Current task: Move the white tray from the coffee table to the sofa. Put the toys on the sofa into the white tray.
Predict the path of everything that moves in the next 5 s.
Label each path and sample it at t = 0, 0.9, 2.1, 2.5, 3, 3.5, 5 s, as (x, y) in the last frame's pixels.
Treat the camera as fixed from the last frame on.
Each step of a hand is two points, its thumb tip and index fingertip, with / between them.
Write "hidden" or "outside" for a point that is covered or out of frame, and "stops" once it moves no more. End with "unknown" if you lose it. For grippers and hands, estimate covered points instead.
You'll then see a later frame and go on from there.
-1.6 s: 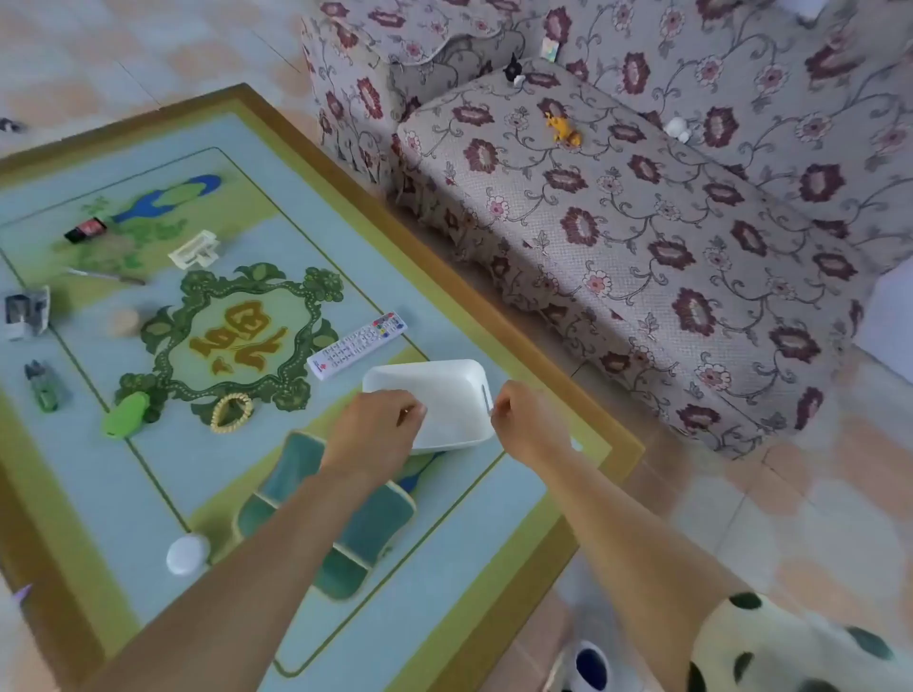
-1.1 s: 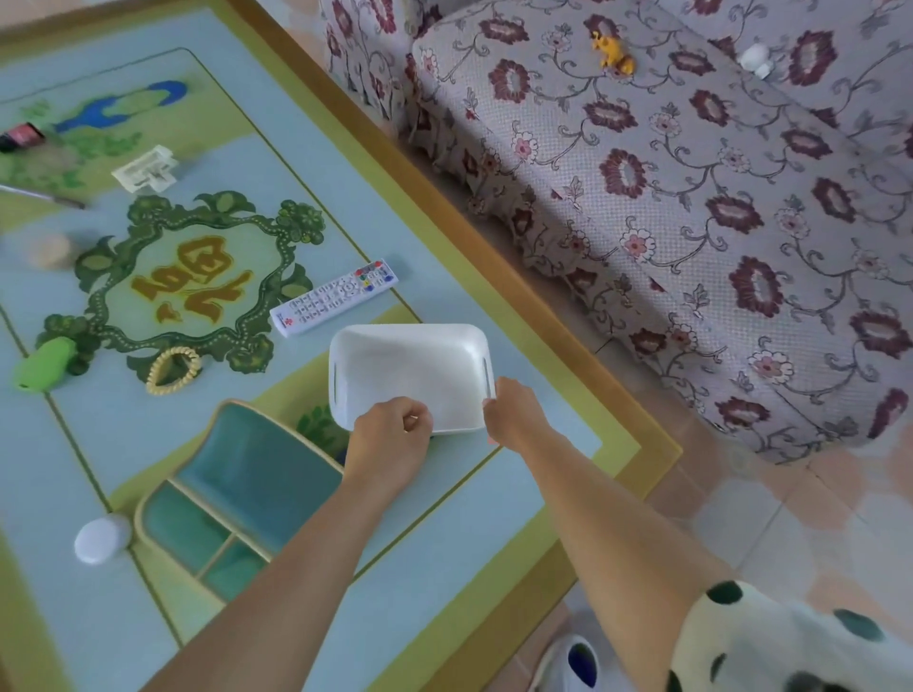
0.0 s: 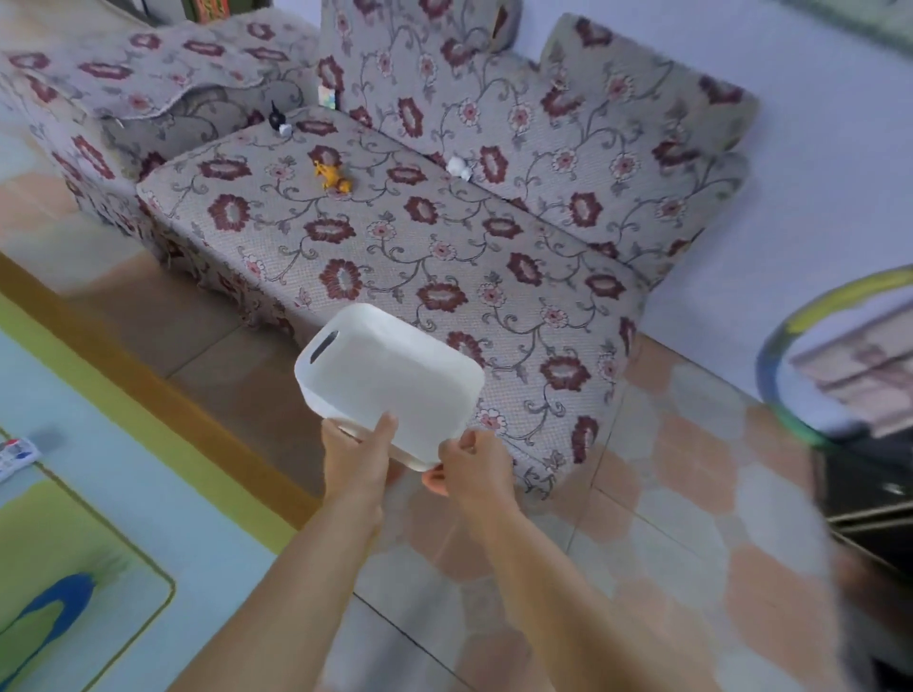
white plastic tray: (389, 382) (450, 231) (271, 73) (268, 95) (279, 126) (265, 120) (275, 53)
orange toy lion: (331, 175) (331, 175) (331, 175) (331, 175) (329, 174) (323, 141) (263, 72)
left hand: (393, 413)/(368, 418) (417, 261)/(407, 239) (241, 81)/(239, 85) (240, 89)/(236, 90) (255, 124)/(252, 122) (247, 109)/(245, 122) (259, 53)/(261, 60)
right hand: (446, 452)/(454, 452) (517, 240)/(512, 245) (315, 86)/(309, 90) (323, 98)/(321, 106) (334, 165)/(337, 168) (319, 136)/(321, 135) (305, 37)/(299, 42)

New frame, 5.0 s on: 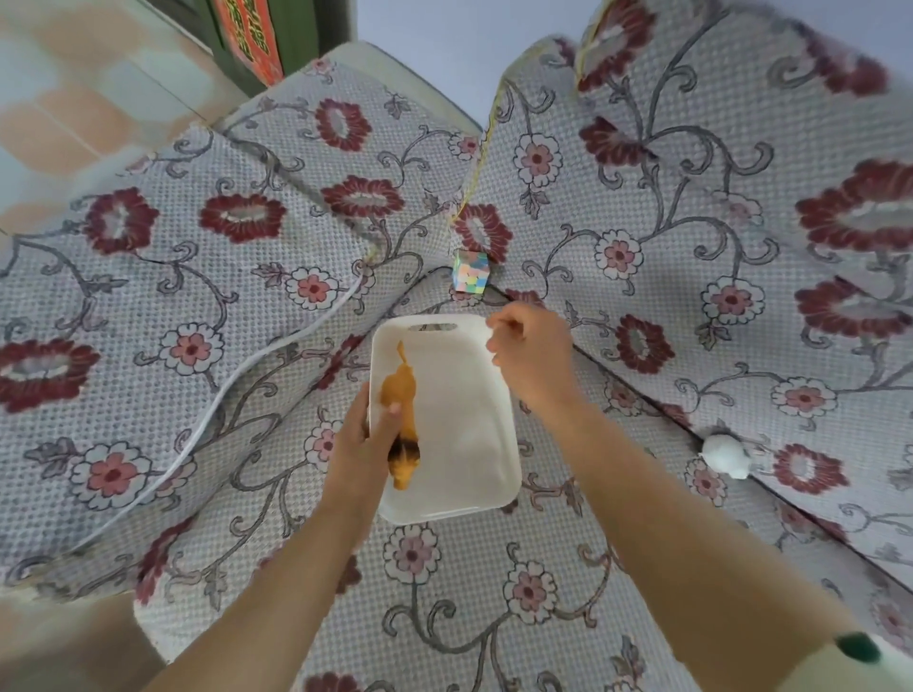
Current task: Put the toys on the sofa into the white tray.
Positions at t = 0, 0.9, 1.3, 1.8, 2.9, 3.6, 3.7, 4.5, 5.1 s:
white plastic tray: (444, 417) (412, 337) (415, 340) (424, 342) (346, 423) (314, 459) (314, 460) (368, 439) (411, 481)
orange toy lion: (401, 421) (380, 348) (383, 353) (389, 357) (312, 456) (282, 492) (281, 492) (333, 466) (367, 513)
pastel puzzle cube: (471, 273) (458, 264) (463, 274) (490, 262) (363, 482) (332, 504) (331, 504) (383, 487) (423, 544)
black round-headed figurine: hidden hidden hidden hidden hidden (405, 368) (402, 371) (353, 363) (376, 412)
left hand: (401, 401)/(395, 379) (377, 337)/(383, 327) (382, 340)/(388, 326) (389, 339)/(385, 322) (319, 447)/(320, 418) (290, 467)/(287, 455) (287, 472)/(289, 454) (346, 437)/(332, 404) (385, 489)/(379, 438)
right hand: (505, 327)/(486, 326) (465, 280)/(464, 239) (475, 292)/(467, 266) (488, 276)/(502, 239) (370, 461)/(346, 423) (406, 383)/(418, 340) (400, 382)/(407, 341) (319, 363)/(366, 356) (367, 392)/(404, 400)

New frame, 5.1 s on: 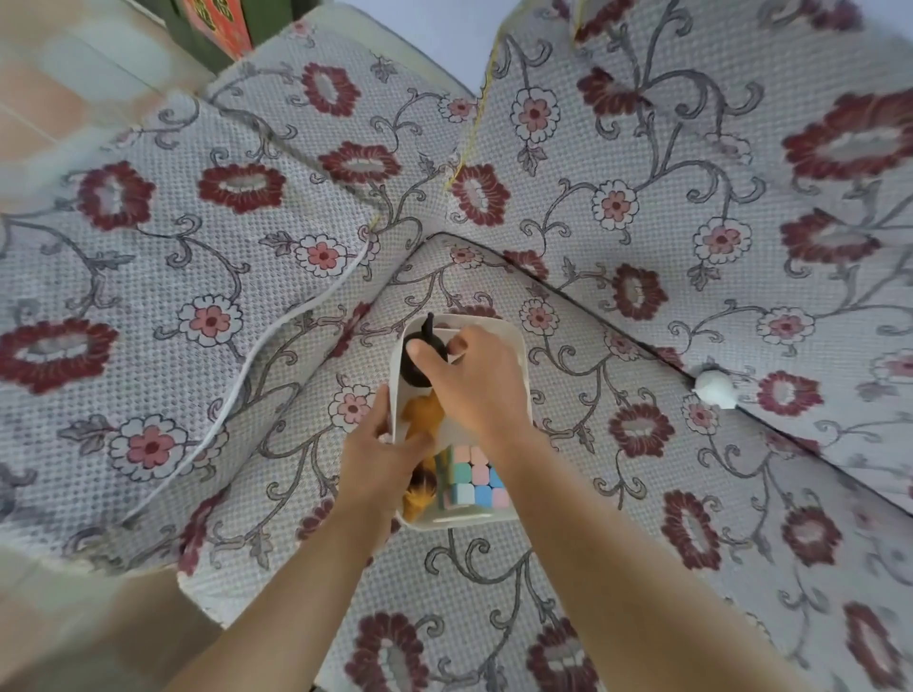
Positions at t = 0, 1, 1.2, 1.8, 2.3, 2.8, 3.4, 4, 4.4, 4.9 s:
white plastic tray: (459, 421) (715, 425) (709, 414) (664, 392) (658, 371) (604, 354) (376, 424) outside outside outside
orange toy lion: (421, 454) (677, 438) (677, 426) (636, 405) (627, 387) (572, 379) (339, 469) outside outside outside
pastel puzzle cube: (478, 477) (721, 476) (717, 459) (670, 433) (665, 415) (618, 403) (412, 475) outside outside outside
black round-headed figurine: (422, 358) (692, 362) (690, 360) (644, 346) (635, 324) (571, 302) (310, 371) outside outside outside
white astronaut figurine: (716, 388) (716, 388) (716, 388) (708, 384) (729, 359) (693, 296) (392, 345) outside outside outside
left hand: (435, 431)/(425, 383) (709, 415)/(678, 397) (687, 407)/(691, 393) (648, 388)/(640, 377) (647, 363)/(624, 351) (590, 349)/(568, 337) (347, 431)/(335, 418) outside outside outside
right hand: (413, 338)/(442, 348) (817, 384)/(798, 406) (795, 397)/(781, 400) (698, 399)/(721, 369) (716, 358)/(726, 340) (680, 326)/(687, 268) (395, 379)/(382, 311) outside outside outside

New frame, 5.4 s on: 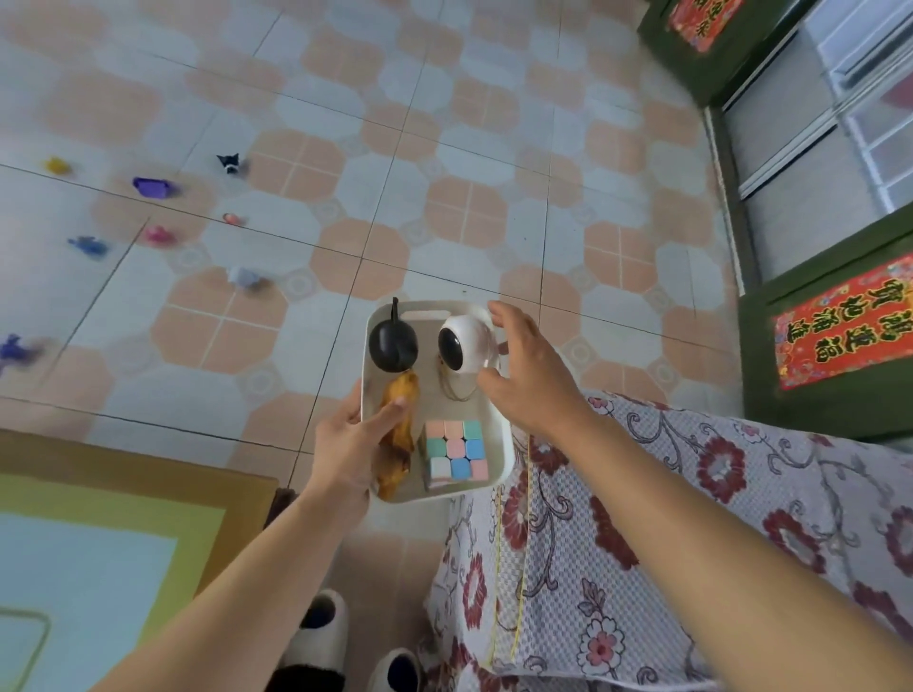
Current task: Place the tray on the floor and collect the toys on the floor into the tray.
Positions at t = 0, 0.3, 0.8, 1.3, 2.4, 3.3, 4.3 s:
white plastic tray: (435, 399) (355, 301) (189, 156) (129, 83) (73, 226) (81, 274) (76, 283)
orange toy lion: (397, 434) (322, 337) (168, 197) (124, 115) (84, 247) (94, 293) (89, 296)
pastel puzzle cube: (455, 452) (380, 348) (226, 197) (170, 101) (102, 225) (107, 274) (104, 281)
black round-headed figurine: (392, 344) (305, 250) (131, 120) (64, 60) (38, 237) (46, 288) (52, 296)
white astronaut figurine: (465, 347) (370, 239) (193, 100) (108, 23) (48, 205) (53, 261) (43, 266)
purple keychain figure: (13, 350) (13, 350) (13, 350) (13, 350) (13, 350) (13, 350) outside
left hand: (407, 394)/(398, 392) (332, 306)/(329, 309) (180, 188)/(178, 193) (117, 113)/(132, 135) (55, 253)/(77, 261) (75, 295)/(89, 307) (60, 338)/(60, 330)
right hand: (479, 366)/(486, 302) (429, 275)/(429, 250) (268, 161)/(254, 165) (200, 90)/(208, 102) (96, 212)/(101, 220) (60, 249)/(44, 247) (5, 326)/outside

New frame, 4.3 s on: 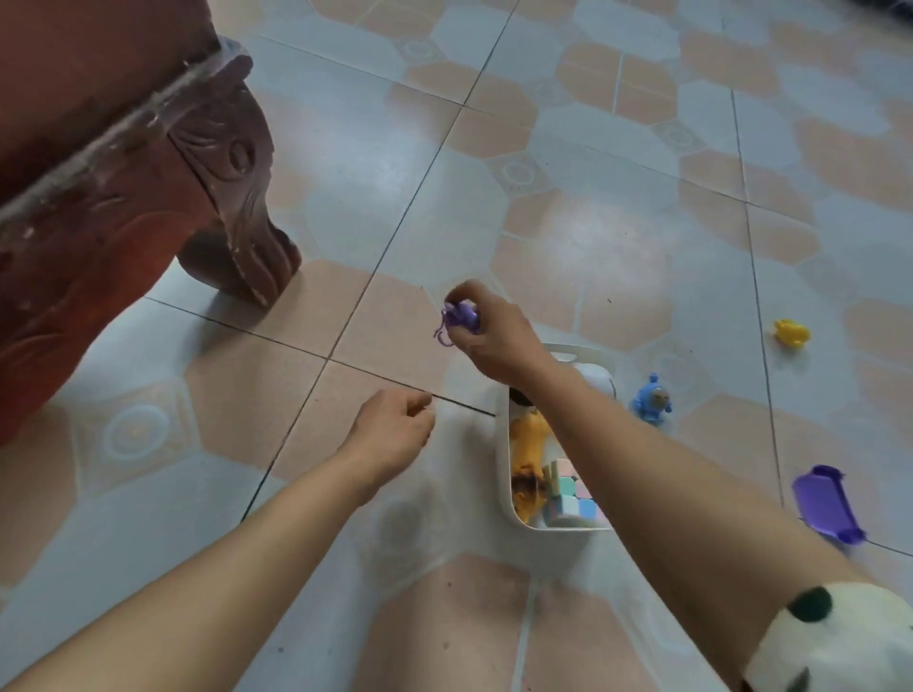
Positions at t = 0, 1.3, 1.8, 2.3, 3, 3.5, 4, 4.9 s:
white plastic tray: (559, 437) (579, 445) (584, 451) (592, 467) (585, 454) (569, 438) (617, 456) (743, 542)
orange toy lion: (529, 461) (544, 465) (551, 472) (550, 472) (549, 472) (535, 459) (578, 476) (701, 559)
pastel puzzle cube: (571, 494) (595, 498) (600, 505) (610, 522) (598, 506) (584, 494) (627, 515) (751, 611)
black round-headed figurine: (521, 395) (544, 387) (550, 396) (560, 415) (547, 396) (538, 384) (585, 400) (718, 473)
white astronaut figurine: (592, 378) (611, 403) (616, 413) (625, 428) (612, 405) (603, 391) (656, 417) (801, 497)
purple keychain figure: (461, 317) (629, 477) (628, 479) (632, 486) (621, 494) (643, 498) (662, 501) hidden
white knitted kitty toy: outside outside outside outside (609, 408) (589, 438) (621, 458) hidden
pink toy figure: (716, 528) (716, 528) (716, 528) (716, 528) (716, 528) (716, 528) (709, 518) (756, 531)
left hand: (426, 413)/(438, 417) (526, 434)/(513, 382) (537, 457)/(536, 427) (585, 496)/(582, 439) (530, 453)/(530, 419) (518, 443)/(516, 430) (555, 455)/(567, 444) (696, 534)/(694, 522)
right hand: (454, 328)/(448, 305) (618, 500)/(630, 459) (646, 544)/(655, 537) outside (579, 448)/(623, 390) (575, 430)/(606, 401) (693, 519)/(716, 503) (726, 506)/(767, 505)

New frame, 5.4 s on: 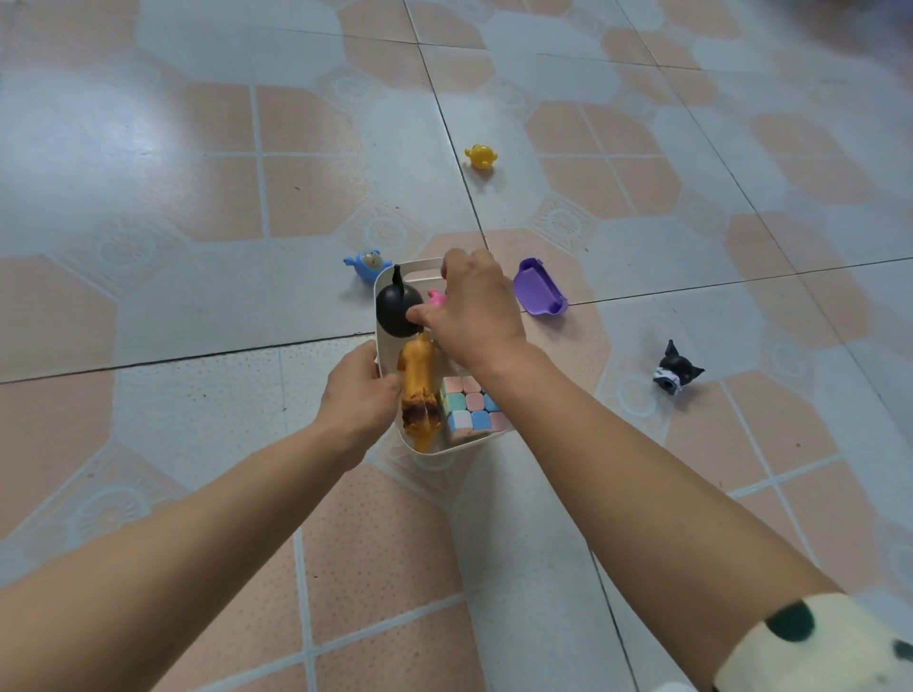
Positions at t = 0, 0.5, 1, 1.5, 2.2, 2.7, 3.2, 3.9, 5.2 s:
white plastic tray: (444, 355) (444, 348) (465, 372) (486, 393) (445, 377) (330, 351) (280, 353) (337, 357) (550, 368)
orange toy lion: (418, 388) (420, 384) (432, 407) (449, 427) (410, 415) (299, 393) (251, 397) (302, 402) (516, 400)
pastel puzzle cube: (469, 405) (472, 402) (485, 430) (502, 452) (466, 433) (360, 400) (313, 399) (366, 408) (567, 423)
black round-headed figurine: (399, 308) (401, 297) (425, 318) (445, 336) (394, 322) (265, 303) (210, 312) (265, 308) (509, 314)
white astronaut figurine: (463, 281) (478, 272) (499, 318) (522, 339) (469, 307) (347, 286) (289, 290) (346, 301) (581, 315)
purple keychain figure: hidden hidden (531, 416) (552, 441) (515, 424) (405, 376) (356, 371) (411, 383) (615, 412)
white knitted kitty toy: hidden hidden (502, 380) (523, 405) (472, 389) (350, 343) (286, 340) (346, 352) (590, 370)
pink toy figure: (435, 300) (430, 309) (463, 340) (483, 360) (433, 339) (310, 312) (252, 318) (308, 320) (544, 331)
small peach keychain toy: (572, 464) (572, 464) (572, 464) (613, 390) (442, 368) (319, 338) (264, 340) (320, 345) (550, 356)
blue toy figure: (368, 265) (368, 265) (368, 265) (368, 265) (368, 265) (368, 265) (363, 273) (315, 253) (545, 294)
left hand: (408, 364)/(412, 358) (409, 361)/(417, 352) (422, 391)/(436, 382) (443, 402)/(453, 395) (402, 387)/(406, 376) (281, 372)/(293, 361) (229, 388)/(247, 370) (286, 370)/(297, 365) (508, 373)/(516, 368)
right hand: (412, 305)/(442, 276) (432, 301)/(429, 299) (553, 433)/(572, 412) (601, 392)/(598, 385) (454, 341)/(452, 336) (391, 237)/(376, 239) (365, 281)/(356, 260) (306, 268)/(309, 241) (666, 336)/(672, 331)

